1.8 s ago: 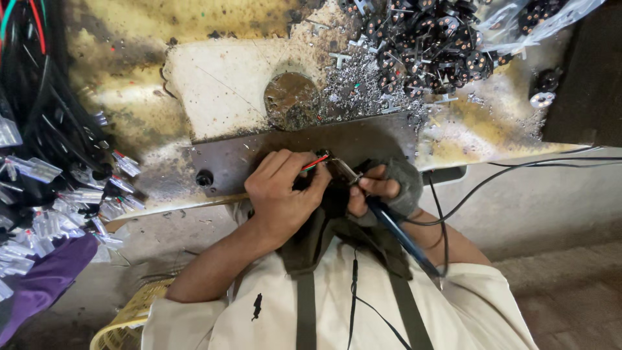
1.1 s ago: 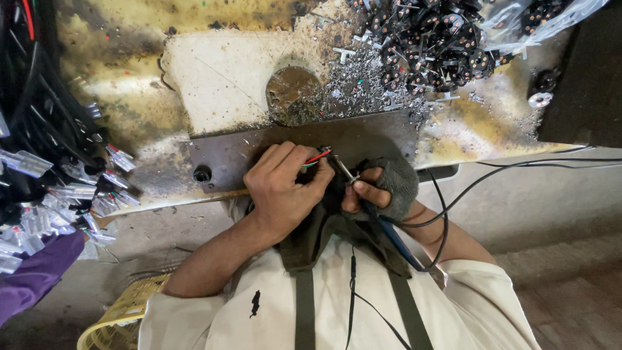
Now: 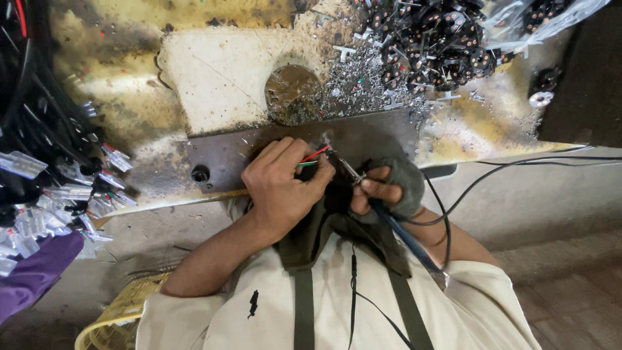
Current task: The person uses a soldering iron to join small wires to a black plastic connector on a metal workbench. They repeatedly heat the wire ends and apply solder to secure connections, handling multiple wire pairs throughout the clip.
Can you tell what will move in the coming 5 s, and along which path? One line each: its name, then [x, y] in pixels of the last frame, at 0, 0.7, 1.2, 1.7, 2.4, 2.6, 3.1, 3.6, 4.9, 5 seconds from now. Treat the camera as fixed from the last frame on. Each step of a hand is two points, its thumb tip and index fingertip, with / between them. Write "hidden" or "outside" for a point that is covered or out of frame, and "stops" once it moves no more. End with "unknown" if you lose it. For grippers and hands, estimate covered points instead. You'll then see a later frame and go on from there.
blue-handled soldering iron: [386, 214] [392, 204] [399, 190] [382, 165] [377, 169] [376, 168] [380, 175] [355, 184] [376, 209] [380, 206]
black cable with red and green wires: [307, 159] [308, 157] [307, 157] [309, 161] [312, 161] [311, 157] [291, 153] [317, 161] [296, 157] [295, 156]
round black plastic connector: [326, 151] [326, 151] [326, 151] [321, 155] [315, 161] [313, 162] [309, 155] [313, 148] stops
left hand: [324, 157]/[307, 163] [322, 154]/[307, 162] [320, 154]/[305, 160] [322, 156]/[312, 147] [311, 168]/[310, 159] [301, 149]/[299, 146] [302, 145]/[295, 149] [321, 164]/[320, 158] [314, 154]/[304, 151] [314, 152]/[304, 149]
right hand: [368, 183]/[377, 181] [361, 181]/[371, 171] [355, 177]/[364, 158] [334, 154]/[347, 142] [330, 156]/[338, 151] [330, 160]/[335, 155] [341, 167]/[346, 159] [333, 169]/[343, 168] [351, 181]/[366, 174] [352, 182]/[365, 177]

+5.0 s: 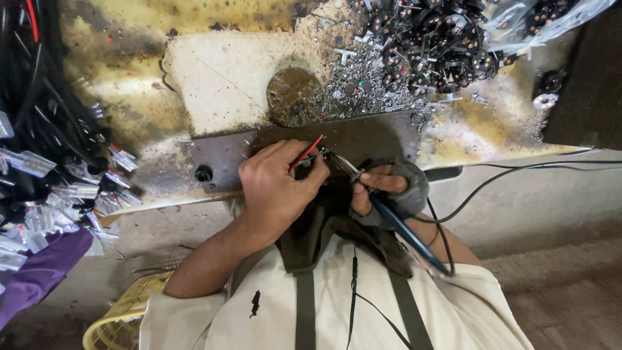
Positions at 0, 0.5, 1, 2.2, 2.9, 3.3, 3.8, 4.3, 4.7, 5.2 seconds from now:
blue-handled soldering iron: [384, 209] [390, 206] [416, 119] [383, 166] [377, 169] [376, 168] [360, 176] [365, 178] [382, 211] [389, 206]
black cable with red and green wires: [300, 158] [302, 158] [303, 157] [306, 156] [306, 160] [316, 157] [307, 172] [318, 165] [317, 158] [306, 169]
round black plastic connector: [322, 154] [322, 154] [322, 154] [325, 150] [323, 152] [325, 150] [365, 95] stops
left hand: [319, 154]/[309, 152] [318, 157]/[310, 152] [318, 155]/[307, 159] [321, 156]/[310, 154] [315, 156]/[308, 147] [315, 159]/[312, 151] [323, 172]/[325, 169] [317, 165]/[308, 160] [319, 161]/[308, 157] [316, 166]/[308, 159]
right hand: [356, 184]/[369, 180] [359, 179]/[377, 174] [396, 87]/[409, 92] [339, 148]/[376, 131] [338, 147]/[372, 130] [342, 147]/[373, 133] [328, 173]/[351, 153] [342, 162]/[344, 153] [357, 180]/[367, 169] [363, 166]/[372, 168]

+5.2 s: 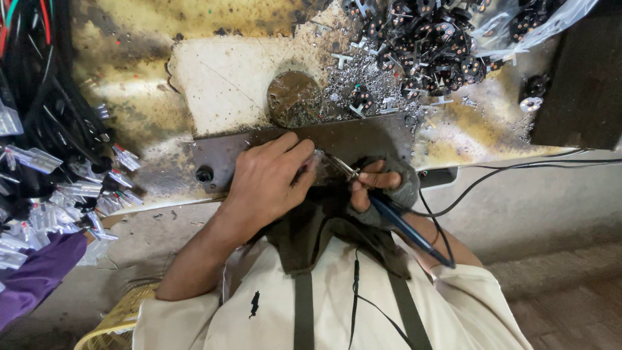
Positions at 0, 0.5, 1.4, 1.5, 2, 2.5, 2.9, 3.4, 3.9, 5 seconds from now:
blue-handled soldering iron: [384, 207] [388, 207] [378, 217] [386, 210] [389, 186] [416, 152] [365, 166] [380, 168] [379, 172] [381, 165]
round black plastic connector: hidden hidden hidden hidden hidden hidden [390, 125] hidden hidden [337, 135]
left hand: [313, 167]/[305, 160] [318, 166]/[304, 159] [319, 162]/[304, 159] [319, 162]/[302, 159] [318, 163]/[303, 158] [318, 161]/[302, 159] [319, 160]/[302, 160] [319, 162]/[303, 158] [318, 160]/[303, 158] [139, 42]/outside
right hand: [358, 168]/[367, 170] [360, 177]/[368, 172] [350, 188]/[355, 192] [363, 188]/[371, 184] [356, 176]/[370, 156] [390, 120]/[392, 113] [368, 153]/[364, 141] [337, 147]/[372, 131] [335, 148]/[366, 132] [339, 135]/[380, 129]

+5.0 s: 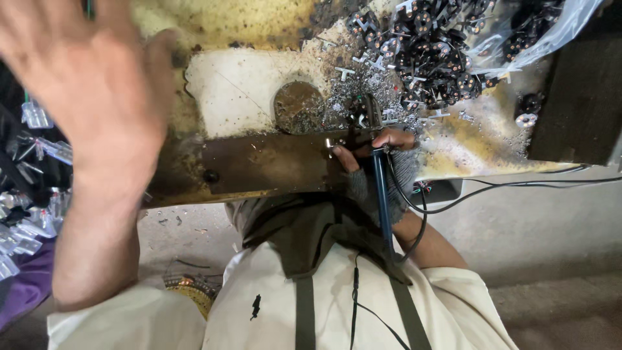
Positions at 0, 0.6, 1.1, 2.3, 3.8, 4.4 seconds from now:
blue-handled soldering iron: [380, 175] [374, 179] [372, 178] [352, 196] [379, 223] [380, 183]
left hand: [160, 54]/[114, 8] [95, 78]/[80, 47] [239, 3]/outside [302, 173]/[299, 163] [311, 174]/[301, 165] [311, 174]/[301, 164]
right hand: [340, 145]/[379, 141] [336, 151]/[371, 146] [336, 152]/[370, 147] [333, 183]/[338, 178] [346, 188]/[344, 187] [354, 162]/[368, 152]

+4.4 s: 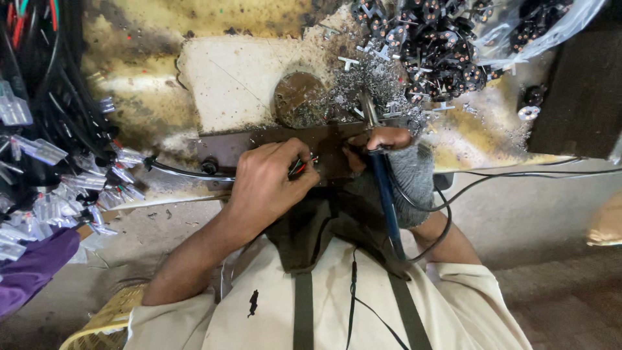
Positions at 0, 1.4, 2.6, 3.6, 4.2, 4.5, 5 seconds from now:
black cable with red and green wires: [212, 177] [216, 179] hidden [120, 43] stops
black cable with red and green wires: hidden hidden hidden [83, 215] [327, 175] [329, 171] [315, 161]
round black plastic connector: [350, 144] hidden [334, 148] stops
left hand: [312, 169]/[302, 160] [320, 165]/[309, 156] [118, 36]/[82, 26] [161, 172]/[148, 153] [324, 185]/[319, 183] [321, 168]/[321, 162] [317, 166]/[318, 162]
right hand: [355, 157]/[371, 146] [335, 151]/[367, 139] [335, 143]/[374, 137] [368, 169]/[377, 144] [340, 174]/[362, 158] [342, 189]/[356, 162] [343, 157]/[377, 142]

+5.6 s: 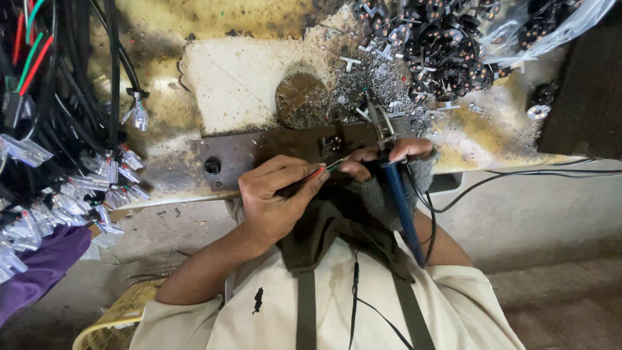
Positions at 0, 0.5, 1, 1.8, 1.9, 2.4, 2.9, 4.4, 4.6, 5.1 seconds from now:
blue-handled soldering iron: [396, 180] [378, 187] [389, 175] [398, 204] [399, 207] [374, 192] [397, 211] [374, 218] [379, 220] [406, 208]
black cable with red and green wires: [317, 172] [304, 174] [323, 172] [310, 164] [313, 166] [312, 166] [313, 162] stops
left hand: [320, 174]/[316, 166] [317, 176]/[309, 168] [317, 169]/[312, 160] [322, 163]/[313, 157] [323, 166]/[314, 160] [324, 166]/[313, 162] [325, 163]/[315, 162] stops
right hand: [345, 168]/[355, 158] [334, 178]/[334, 170] [339, 164]/[359, 151] [367, 174]/[384, 164] [371, 178]/[388, 169] [340, 177]/[358, 151] [360, 187]/[372, 186] [359, 195]/[363, 196] [362, 195]/[369, 193] [375, 182]/[393, 172]

